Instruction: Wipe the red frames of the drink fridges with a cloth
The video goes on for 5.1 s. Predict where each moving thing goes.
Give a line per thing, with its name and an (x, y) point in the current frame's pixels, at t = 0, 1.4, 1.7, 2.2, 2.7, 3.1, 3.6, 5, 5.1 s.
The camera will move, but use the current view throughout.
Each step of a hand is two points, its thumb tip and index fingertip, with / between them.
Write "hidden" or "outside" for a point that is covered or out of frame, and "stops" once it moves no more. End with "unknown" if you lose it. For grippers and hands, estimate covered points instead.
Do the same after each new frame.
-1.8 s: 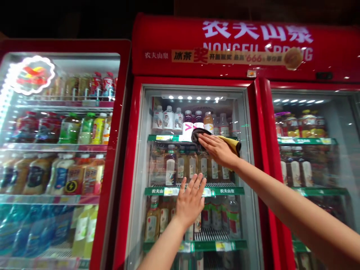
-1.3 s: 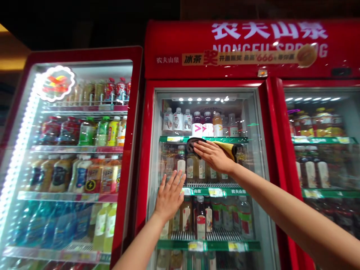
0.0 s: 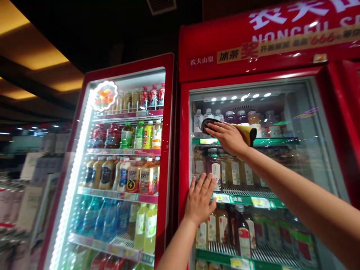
yellow and gray cloth: (232, 130) (218, 116) (216, 127) (248, 129) (283, 130) (310, 138) (339, 140) (352, 124) (340, 118)
left hand: (216, 198)/(216, 180) (212, 199)/(214, 182) (215, 197)/(214, 180) (214, 194)/(214, 177) (242, 188)/(244, 169) (258, 173)/(261, 154) (268, 160)/(273, 140) (270, 159)/(276, 140) unknown
right hand: (215, 139)/(204, 133) (197, 122)/(192, 113) (205, 134)/(195, 128) (236, 135)/(224, 128) (264, 130)/(255, 120) (293, 136)/(280, 123) (318, 131)/(314, 110) (318, 126)/(304, 112) (314, 117)/(304, 102)

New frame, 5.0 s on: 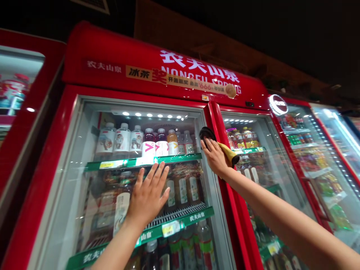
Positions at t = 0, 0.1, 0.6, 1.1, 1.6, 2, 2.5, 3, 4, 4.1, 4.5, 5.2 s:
yellow and gray cloth: (220, 149) (216, 144) (204, 140) (196, 150) (180, 146) (163, 134) (146, 131) (135, 135) (90, 131) (87, 140) (107, 133) (182, 146)
right hand: (207, 150)/(199, 139) (205, 143)/(199, 131) (192, 134)/(189, 124) (184, 150)/(177, 139) (167, 148)/(158, 138) (143, 132)/(139, 121) (123, 129)/(119, 120) (110, 132)/(105, 121) (50, 145)/(37, 140) (40, 154)/(31, 151) (74, 134)/(69, 119) (167, 140)/(165, 128)

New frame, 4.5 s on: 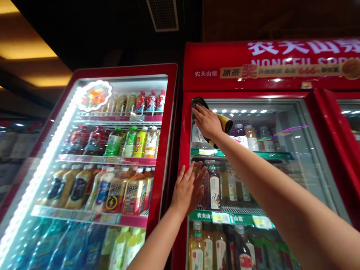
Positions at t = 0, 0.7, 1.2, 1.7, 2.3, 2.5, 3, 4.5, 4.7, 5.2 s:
yellow and gray cloth: (214, 119) (282, 134) (328, 145) (344, 125) outside outside outside hidden hidden hidden
left hand: (201, 185)/(206, 168) (253, 186)/(259, 166) (305, 189)/(306, 170) (314, 187)/(321, 168) (323, 213)/(333, 192) (340, 234)/(343, 210) outside/(357, 226) unknown
right hand: (195, 120)/(191, 110) (263, 128)/(259, 116) (313, 134)/(300, 123) (320, 120)/(307, 112) (343, 170)/(330, 152) outside/(354, 180) outside unknown

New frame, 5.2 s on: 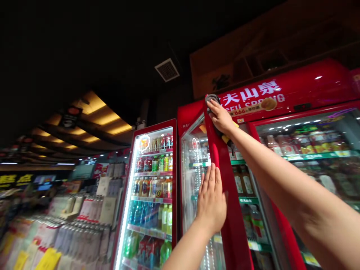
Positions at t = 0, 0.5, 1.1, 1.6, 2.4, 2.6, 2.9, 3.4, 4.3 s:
yellow and gray cloth: (221, 118) (252, 193) (207, 211) (160, 169) (154, 160) (164, 155) (166, 158) (177, 155) (186, 167)
red-framed glass fridge door: (205, 199) (216, 202) (184, 211) (157, 209) (148, 201) (145, 201) (139, 199) (135, 199) (134, 192)
left hand: (220, 193)/(219, 168) (236, 186)/(237, 164) (190, 179)/(191, 157) (144, 191)/(152, 170) (141, 190)/(149, 173) (151, 183)/(155, 169) (158, 179)/(161, 167) (164, 179)/(166, 167) (169, 177)/(170, 165)
right hand: (211, 116)/(204, 103) (248, 179)/(245, 165) (198, 188)/(196, 170) (151, 162)/(149, 146) (143, 153)/(141, 144) (156, 151)/(152, 144) (160, 156)/(156, 148) (172, 150)/(171, 143) (182, 162)/(181, 155)

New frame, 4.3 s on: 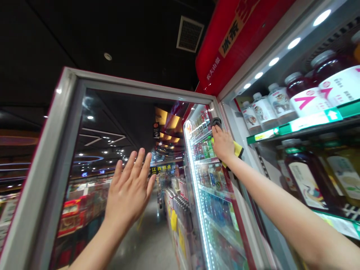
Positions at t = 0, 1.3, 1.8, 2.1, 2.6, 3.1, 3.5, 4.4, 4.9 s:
yellow and gray cloth: (227, 144) (219, 139) (212, 138) (178, 138) (152, 145) (121, 148) (117, 143) (124, 142) (131, 154)
red-framed glass fridge door: (155, 187) (152, 192) (159, 203) (161, 200) (157, 204) (151, 206) (149, 205) (144, 205) (152, 213)
left hand: (156, 175)/(151, 152) (155, 177)/(150, 155) (153, 179)/(149, 158) (152, 181)/(149, 161) (103, 211)/(113, 187) (93, 221)/(104, 195) (87, 227)/(95, 198) (83, 228)/(80, 198) (88, 223)/(79, 195)
right hand: (216, 137)/(212, 126) (204, 129)/(202, 120) (195, 128)/(192, 119) (160, 133)/(157, 126) (136, 142)/(129, 134) (96, 149)/(86, 139) (97, 141)/(76, 126) (96, 144)/(85, 130) (104, 154)/(97, 143)

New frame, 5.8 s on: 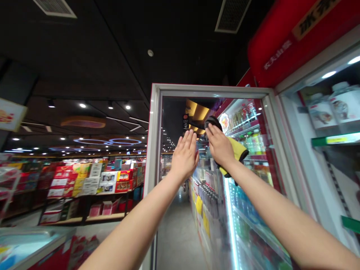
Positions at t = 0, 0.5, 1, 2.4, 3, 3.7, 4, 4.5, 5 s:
yellow and gray cloth: (228, 148) (241, 141) (259, 148) (293, 159) (282, 156) (256, 157) (255, 146) (230, 145) (208, 143)
red-framed glass fridge door: (219, 187) (219, 181) (212, 174) (219, 185) (224, 192) (230, 198) (231, 195) (231, 198) (226, 190)
left hand: (197, 152)/(197, 134) (207, 151)/(205, 132) (207, 151)/(205, 132) (212, 152)/(209, 133) (212, 152)/(208, 134) (212, 154)/(208, 136) (209, 154)/(207, 137) (178, 177)/(184, 159) (168, 179)/(173, 161)
right hand: (212, 138)/(205, 126) (225, 130)/(219, 118) (245, 134)/(241, 122) (268, 146)/(272, 129) (260, 140)/(261, 128) (235, 152)/(228, 138) (234, 134)/(231, 122) (210, 135)/(204, 124) (188, 140)/(181, 130)

